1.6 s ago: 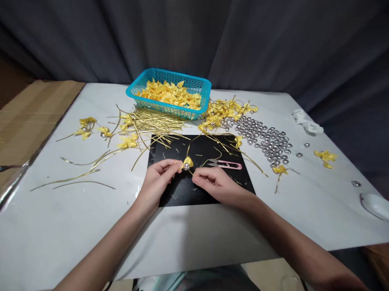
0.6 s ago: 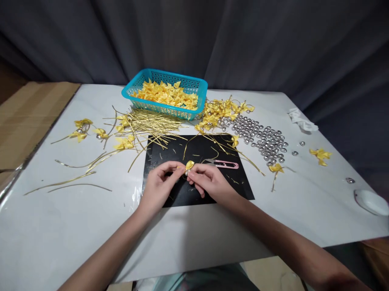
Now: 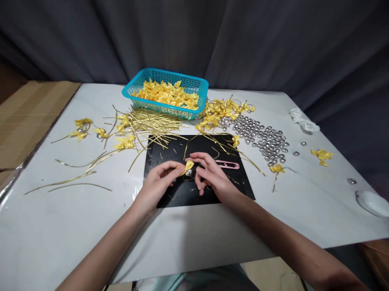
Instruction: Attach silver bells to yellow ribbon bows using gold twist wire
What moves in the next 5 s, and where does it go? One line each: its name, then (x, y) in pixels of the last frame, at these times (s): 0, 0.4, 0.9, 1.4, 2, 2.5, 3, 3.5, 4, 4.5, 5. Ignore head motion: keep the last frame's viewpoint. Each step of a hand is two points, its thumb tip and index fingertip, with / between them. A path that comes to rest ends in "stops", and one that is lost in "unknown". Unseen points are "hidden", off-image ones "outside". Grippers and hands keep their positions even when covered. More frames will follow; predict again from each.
yellow ribbon bow with silver bell: (189, 167) (190, 169) (184, 173) (185, 170) (186, 171) (191, 178) (190, 174) (188, 173) (189, 174) (187, 181) (179, 166)
long gold twist wire: (189, 179) (190, 177) (192, 174) (191, 173) (190, 177) (198, 178) hidden hidden hidden hidden (185, 166)
left hand: (186, 167)/(186, 170) (187, 166)/(185, 171) (189, 177)/(182, 165) (189, 171)/(186, 170) (187, 170)/(189, 171) (192, 175)/(188, 178) (188, 173)/(185, 176) (188, 169)/(183, 172) (189, 171)/(187, 166) (190, 171)/(191, 177) (188, 174)/(184, 169)
right hand: (195, 167)/(190, 159) (184, 177)/(190, 182) (188, 178)/(187, 175) (192, 174)/(193, 179) (193, 178)/(190, 183) (194, 169)/(195, 171) (196, 167)/(198, 166) (195, 176)/(197, 182) (192, 177)/(193, 185) (180, 171)/(193, 180) (185, 159)/(191, 170)

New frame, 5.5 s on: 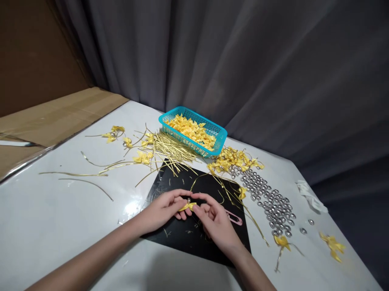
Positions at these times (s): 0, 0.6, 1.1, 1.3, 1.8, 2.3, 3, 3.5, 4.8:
yellow ribbon bow with silver bell: (188, 207) (190, 205) (190, 208) (188, 205) (180, 194) (179, 195) (175, 194) stops
long gold twist wire: hidden hidden hidden hidden (197, 203) (207, 218) (208, 214) hidden (207, 221)
left hand: (190, 198)/(194, 196) (192, 207)/(192, 204) (190, 205)/(190, 208) (185, 204)/(186, 207) (178, 193)/(177, 197) (178, 194)/(179, 193) (177, 183)/(176, 189) (174, 176)/(178, 176) (173, 188)/(178, 175)
right hand: (192, 204)/(190, 200) (191, 206)/(191, 204) (188, 209)/(189, 211) (188, 210)/(191, 211) (199, 205)/(202, 214) (198, 186)/(198, 184) (192, 154)/(189, 156) (187, 206)/(180, 210) (181, 202)/(177, 187)

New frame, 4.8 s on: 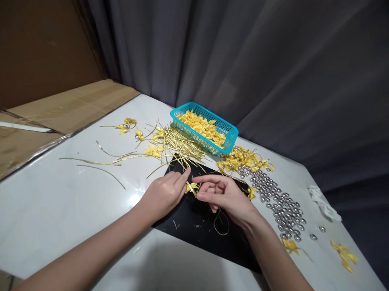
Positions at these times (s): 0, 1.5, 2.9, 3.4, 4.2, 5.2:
left hand: (186, 182)/(191, 170) (200, 204)/(196, 210) (198, 200)/(196, 204) (197, 196)/(196, 200) (190, 187)/(189, 187) (194, 193)/(194, 194)
right hand: (195, 196)/(190, 182) (193, 210)/(197, 207) (196, 205)/(197, 202) (197, 199)/(197, 199) (201, 202)/(203, 207) (197, 191)/(198, 197)

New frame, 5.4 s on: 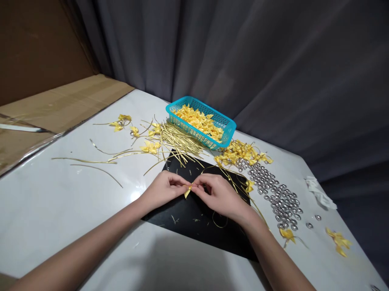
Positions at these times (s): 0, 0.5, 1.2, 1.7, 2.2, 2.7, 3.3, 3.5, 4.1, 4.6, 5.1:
long gold twist wire: (214, 213) (201, 202) (197, 205) (197, 206) (197, 204) (198, 207) (197, 206) (197, 206) (200, 202) (202, 198) (201, 195)
left hand: (191, 188)/(193, 189) (191, 188)/(190, 186) (192, 192)/(189, 190) (191, 196)/(188, 191) (193, 197)/(189, 193) (191, 197)/(188, 193) (190, 194)/(189, 191) (191, 194)/(188, 190) (192, 194)/(189, 188) (192, 192)/(189, 188) (192, 189)/(187, 186)

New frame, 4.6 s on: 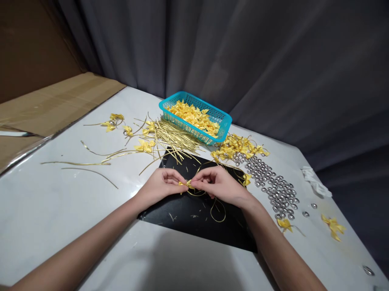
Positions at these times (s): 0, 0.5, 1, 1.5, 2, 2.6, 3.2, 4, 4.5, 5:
yellow ribbon bow with silver bell: (185, 184) (184, 181) (185, 180) (185, 180) (186, 179) (178, 206) (178, 206) (178, 207) (179, 204) (184, 191)
long gold twist wire: (198, 195) (198, 192) (198, 192) (198, 192) (197, 194) (196, 194) (196, 195) (207, 183) (216, 180) (225, 175)
left hand: (189, 189)/(186, 185) (188, 186)/(184, 183) (187, 186)/(184, 184) (187, 185)/(184, 184) (187, 184)/(186, 181) (185, 192)/(188, 190) (190, 187)/(187, 192) (179, 206)/(177, 203) (178, 208)/(180, 208) (190, 201)/(191, 187)
right hand: (189, 185)/(191, 187) (187, 180)/(188, 183) (185, 186)/(188, 184) (183, 185)/(189, 184) (185, 185)/(191, 185) (190, 189)/(194, 191) (191, 187)/(192, 188) (217, 163)/(218, 166) (237, 155)/(238, 158) (270, 151)/(271, 154)

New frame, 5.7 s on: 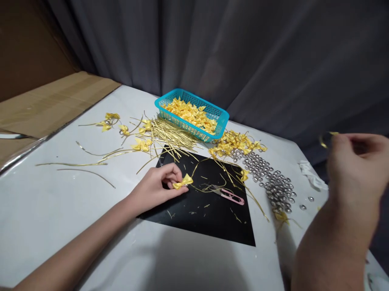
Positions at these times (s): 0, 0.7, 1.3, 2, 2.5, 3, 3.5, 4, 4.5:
yellow ribbon bow with silver bell: (183, 183) (185, 192) (193, 195) (197, 186) (205, 183) (240, 169) (197, 199) (191, 178) (194, 184)
long gold twist wire: (207, 190) (186, 168) (188, 168) (192, 164) (199, 159) (221, 192) (183, 211) (185, 206) (185, 206)
left hand: (186, 189)/(178, 184) (183, 191)/(191, 183) (186, 193)/(196, 190) (195, 192)/(194, 181) (201, 196)/(202, 182) (200, 219)/(205, 234) (202, 194)/(198, 193) (193, 182)/(186, 186) (195, 183)/(190, 180)

